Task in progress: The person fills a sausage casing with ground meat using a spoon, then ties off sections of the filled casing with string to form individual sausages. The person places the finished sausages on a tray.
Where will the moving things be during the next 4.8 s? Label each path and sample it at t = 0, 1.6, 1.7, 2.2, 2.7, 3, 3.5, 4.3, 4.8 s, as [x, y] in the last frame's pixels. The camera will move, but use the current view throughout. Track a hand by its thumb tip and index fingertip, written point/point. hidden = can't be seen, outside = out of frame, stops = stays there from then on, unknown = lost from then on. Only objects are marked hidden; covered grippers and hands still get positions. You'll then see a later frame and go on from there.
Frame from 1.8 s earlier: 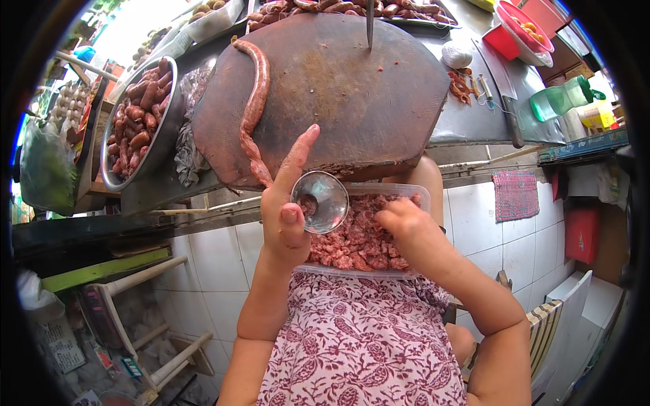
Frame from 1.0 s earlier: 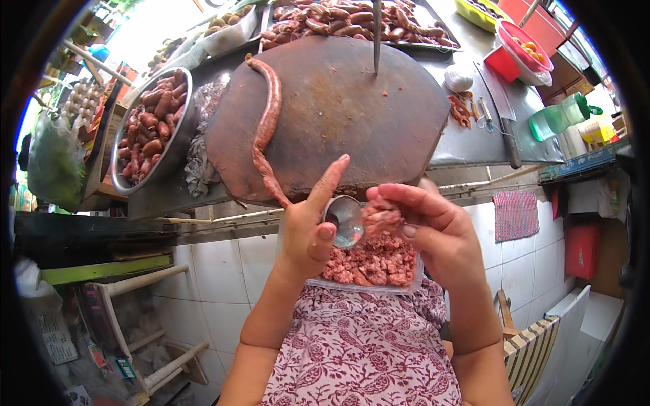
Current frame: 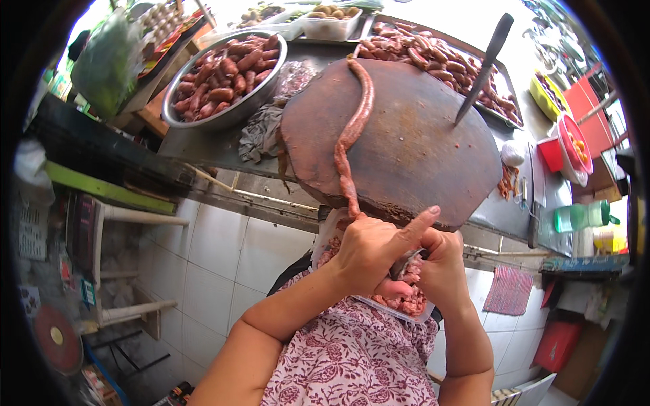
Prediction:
metal funnel: [404, 264] [421, 280] [422, 279] [407, 253] [351, 220] [356, 222] [370, 229] [408, 251] [378, 208]
long stuffed sausage casing: [348, 137] [344, 149] [343, 149] [383, 161] [387, 155] [386, 151] [380, 148] [378, 144] [365, 131]
handful of ground meat: hidden hidden hidden hidden hidden hidden [381, 279] [453, 266] [373, 213]
left hand: [413, 307]/[426, 205] [433, 312]/[447, 214] [435, 314]/[450, 215] [399, 278]/[412, 169] [328, 231]/[351, 142] [324, 225]/[353, 145] [340, 224]/[374, 158] [398, 267]/[406, 180] [361, 224]/[364, 154]
right hand: [406, 259]/[403, 252] [424, 281]/[414, 265] [425, 287]/[418, 268] [404, 248]/[404, 236] [382, 272]/[376, 261] [356, 280]/[354, 272] [390, 286]/[384, 271] [462, 279]/[455, 246] [392, 275]/[381, 231]

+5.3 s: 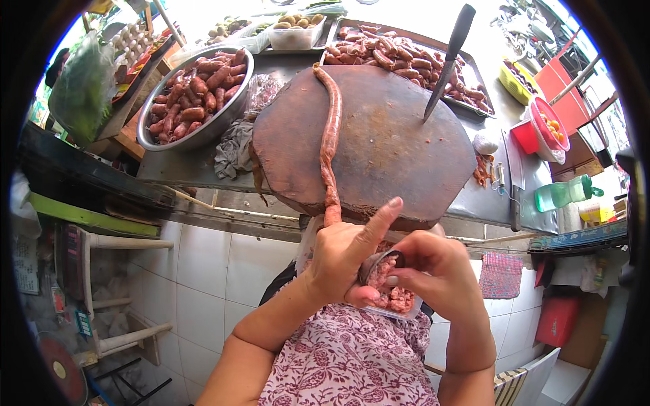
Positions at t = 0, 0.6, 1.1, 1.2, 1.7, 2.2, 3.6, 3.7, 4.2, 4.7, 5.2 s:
metal funnel: [380, 272] [399, 278] [404, 280] [406, 275] [407, 284] [406, 282] [407, 290] [406, 285] [407, 285] [417, 287] [424, 270]
long stuffed sausage casing: [328, 150] [302, 156] [288, 166] [292, 166] [295, 174] [293, 174] [296, 177] [296, 177] [305, 173] [324, 172] [375, 161]
handful of ground meat: [384, 274] [409, 281] [413, 284] [417, 275] hidden hidden hidden hidden hidden hidden hidden
left hand: [376, 309]/[384, 193] [398, 315]/[409, 206] [407, 318]/[415, 206] [413, 315]/[417, 207] [412, 322]/[425, 220] [413, 320]/[425, 218] [406, 330]/[428, 229] [407, 326]/[427, 224] [414, 324]/[430, 228] [418, 330]/[435, 234] [430, 311]/[441, 216]
right hand: [392, 274]/[399, 259] [409, 276]/[409, 269] [402, 279]/[400, 265] [401, 272]/[399, 262] [410, 276]/[400, 264] [399, 275]/[399, 262] [410, 287]/[406, 274] [401, 278]/[400, 268] [399, 279]/[398, 271] [410, 289]/[407, 273] [407, 258]/[417, 254]

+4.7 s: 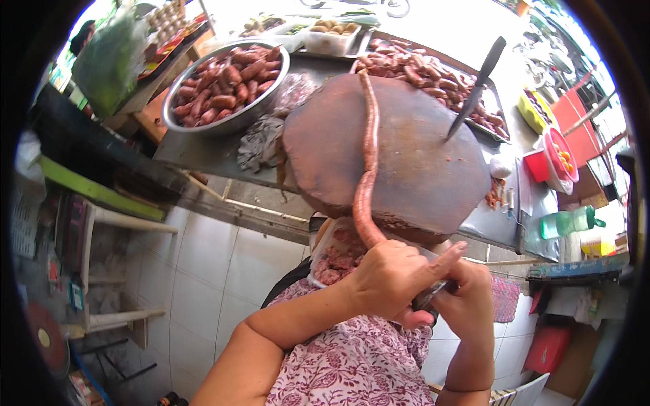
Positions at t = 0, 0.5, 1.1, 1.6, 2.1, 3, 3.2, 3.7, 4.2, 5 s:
metal funnel: [429, 294] [437, 280] [438, 293] [392, 280] [392, 294] stops
long stuffed sausage casing: [369, 175] [396, 171] [375, 170] [360, 159] [359, 159] [358, 160] [358, 162] [373, 160] [364, 165] [364, 165]
white string: hidden hidden [513, 214] [513, 214] [513, 214] [504, 212] [508, 221] [514, 219] [463, 211] [453, 207]
left hand: [430, 333]/[452, 245] [442, 317]/[460, 229] [388, 229]/[394, 205] [386, 203]/[383, 177] [391, 213]/[386, 175] [400, 209]/[383, 170] [403, 208]/[383, 169] [416, 204]/[398, 178] [423, 211]/[441, 225] [419, 208]/[437, 222]
right hand: [423, 296]/[421, 281] [421, 267]/[431, 264] [430, 284]/[440, 281] [393, 300]/[390, 289] [415, 275]/[416, 267] [527, 191]/[526, 188] [535, 225]/[535, 222] [532, 231]/[532, 232] [436, 262]/[440, 254] [444, 248]/[446, 248]

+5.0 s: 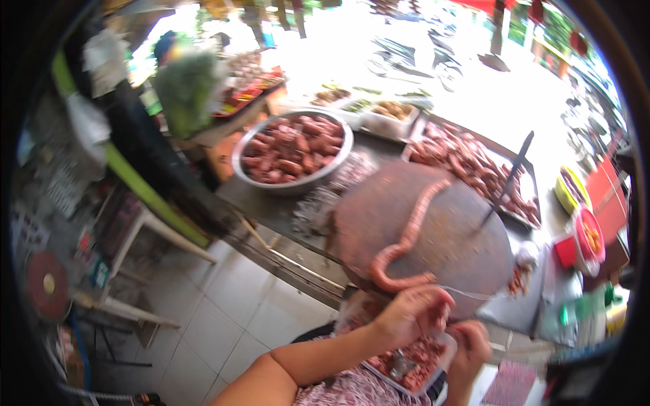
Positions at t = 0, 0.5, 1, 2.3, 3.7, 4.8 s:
long stuffed sausage casing: [400, 247] [400, 247] [400, 247] [401, 255] [410, 263] [421, 251]
white string: [465, 294] [467, 325] [443, 331] [433, 283] [447, 307] [484, 288]
left hand: [437, 293]/[450, 306] [438, 341]/[450, 323] [434, 333]/[434, 331] [426, 290]/[422, 272] [432, 307]/[436, 312] [439, 276]/[428, 294]
right hand: [455, 330]/[456, 330] [436, 335]/[441, 340] [441, 331]/[446, 327] [425, 300]/[433, 274] [441, 309]/[442, 292] [542, 267]/[540, 264]

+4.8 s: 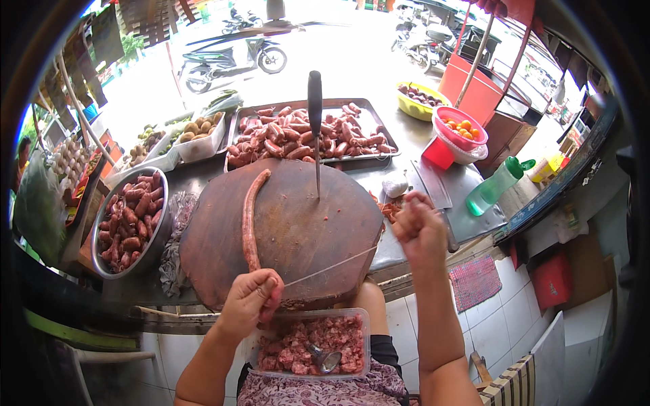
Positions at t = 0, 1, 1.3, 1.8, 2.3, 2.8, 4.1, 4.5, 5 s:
white string: [330, 267] [338, 224] [321, 223] [315, 230] [364, 250] [369, 255] [354, 258] [325, 263] [330, 265]
left hand: [283, 276]/[286, 298] [310, 221]/[305, 209] [293, 246]/[309, 255] [271, 253]/[286, 264] [320, 286]/[323, 269] [304, 287]/[308, 289] [287, 259]/[292, 262] [298, 276]/[308, 279] [307, 264]/[318, 279]
right hand: [403, 197]/[397, 195] [353, 221]/[351, 220] [358, 211]/[357, 209] [327, 271]/[327, 268] [308, 286]/[313, 283] [312, 289]/[314, 283] [347, 263]/[327, 231] [317, 280]/[300, 253] [323, 278]/[308, 256]

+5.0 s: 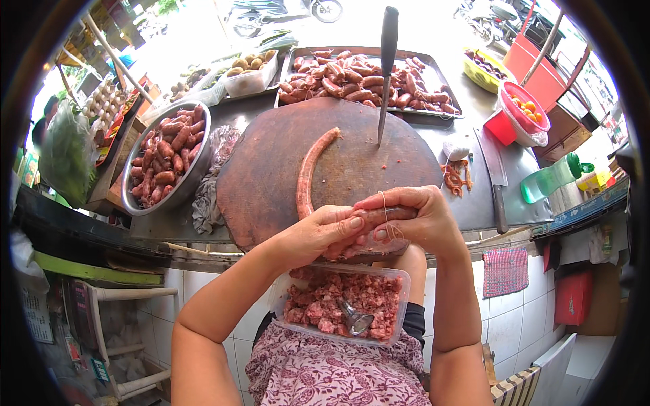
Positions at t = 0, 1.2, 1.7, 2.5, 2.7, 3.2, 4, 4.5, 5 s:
long stuffed sausage casing: [307, 215] [309, 223] [305, 196] [306, 198] [306, 205] [242, 158] [318, 167] stops
white string: [386, 218] [408, 220] [380, 218] [402, 210] [393, 223] [449, 173] [392, 203] [394, 189] [427, 202]
left hand: [361, 213]/[369, 233] [367, 253]/[356, 250] [342, 213]/[333, 214] [344, 219]/[335, 225] [331, 219]/[322, 233] [252, 134]/[253, 143] [381, 152]/[378, 164] [365, 125]/[362, 128] [383, 174]/[385, 168]
right hand: [376, 232]/[364, 204] [391, 226]/[389, 210] [447, 244]/[432, 242] [504, 152]/[498, 150] [489, 155]/[484, 159] [473, 159]/[465, 157] [394, 169]/[392, 157] [393, 137]/[391, 127] [385, 153]/[381, 145]

